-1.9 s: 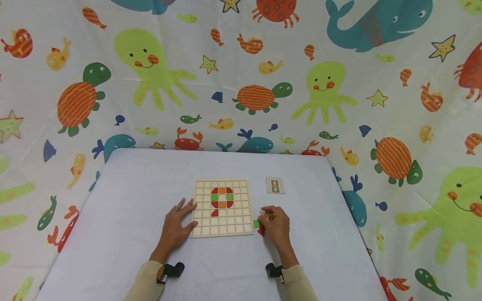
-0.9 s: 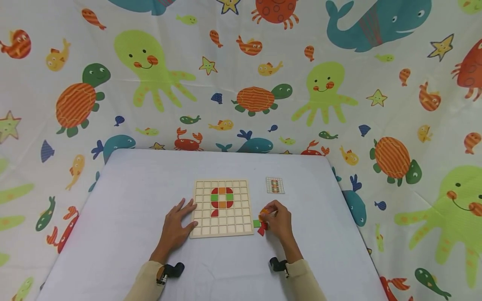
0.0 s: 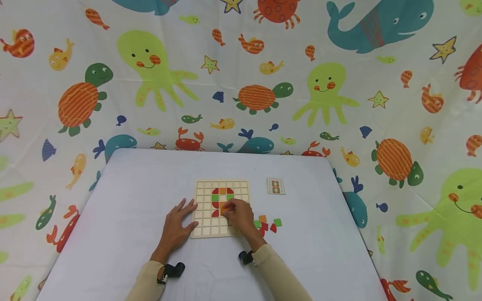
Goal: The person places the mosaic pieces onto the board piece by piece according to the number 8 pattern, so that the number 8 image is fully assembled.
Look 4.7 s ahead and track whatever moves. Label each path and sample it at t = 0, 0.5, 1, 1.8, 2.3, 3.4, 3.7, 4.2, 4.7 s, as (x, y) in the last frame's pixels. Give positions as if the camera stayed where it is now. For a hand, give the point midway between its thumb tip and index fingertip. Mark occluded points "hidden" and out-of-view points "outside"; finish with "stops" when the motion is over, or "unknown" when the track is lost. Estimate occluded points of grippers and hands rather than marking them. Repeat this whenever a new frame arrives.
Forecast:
red quarter-circle tile: (265, 227) (265, 227) (265, 227) (265, 227) (265, 226) (239, 208) (235, 207) (232, 212) (231, 213)
right hand: (218, 212) (219, 215) (242, 215) (260, 229) (260, 229) (236, 206) (230, 209) (228, 212) (227, 213)

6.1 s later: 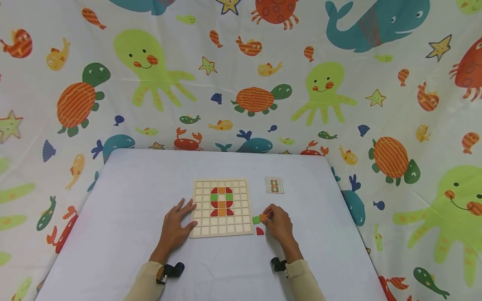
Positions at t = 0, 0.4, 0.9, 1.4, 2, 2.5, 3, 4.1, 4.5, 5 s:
green square tile: (256, 220) (256, 220) (256, 220) (256, 220) (257, 222) (238, 219) (216, 218) stops
right hand: (259, 219) (260, 218) (259, 217) (257, 217) (252, 224) (233, 219) (212, 219) (237, 217) (270, 218) (274, 223)

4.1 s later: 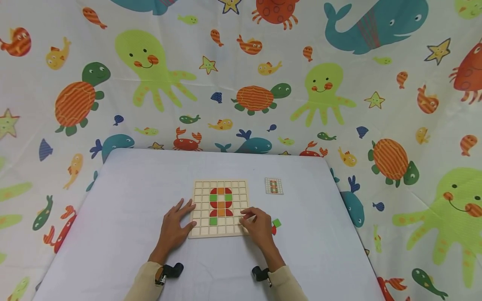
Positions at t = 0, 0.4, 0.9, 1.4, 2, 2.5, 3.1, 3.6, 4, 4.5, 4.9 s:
orange square tile: (261, 216) (261, 216) (261, 216) (261, 216) (261, 216) (261, 216) (261, 216) (260, 216) (258, 217) (250, 216) (230, 224)
green square tile: (276, 223) (276, 223) (276, 223) (270, 220) (236, 222) (229, 220) stops
right hand: (236, 217) (270, 219) (274, 224) (267, 220) (232, 222) (226, 220) (241, 217) (260, 219) (258, 218) (249, 216) (228, 223)

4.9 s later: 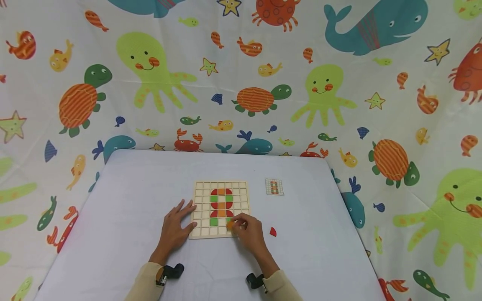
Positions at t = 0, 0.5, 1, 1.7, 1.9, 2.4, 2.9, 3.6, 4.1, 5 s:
orange square tile: (230, 225) (222, 230) (222, 230) (222, 230) (222, 230) (222, 230) (222, 230) (222, 230) hidden hidden
red quarter-circle tile: (257, 228) (257, 228) (257, 228) (257, 228) (256, 227) (256, 226) (243, 222) (225, 222) (218, 224) (214, 230)
right hand: (228, 224) (220, 228) (220, 229) (256, 231) (254, 232) (251, 228) (237, 222) (219, 225) (212, 225) (209, 230)

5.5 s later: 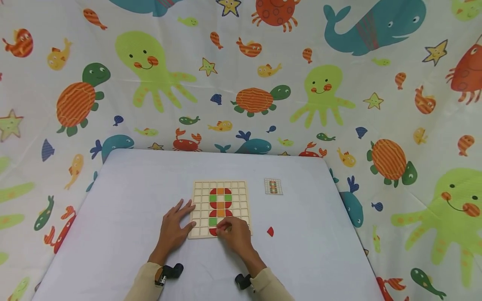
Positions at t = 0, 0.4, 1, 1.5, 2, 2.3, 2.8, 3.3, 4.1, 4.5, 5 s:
right hand: (212, 231) (209, 231) (208, 232) (209, 231) (210, 231) (209, 230) (204, 231) (205, 231) (245, 226) (268, 231) (261, 229)

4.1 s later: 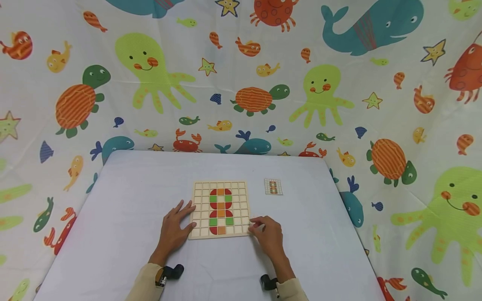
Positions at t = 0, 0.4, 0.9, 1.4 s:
red quarter-circle tile: (271, 231) (271, 231) (267, 228) (237, 228)
right hand: (245, 226) (268, 231) (261, 229) (235, 228)

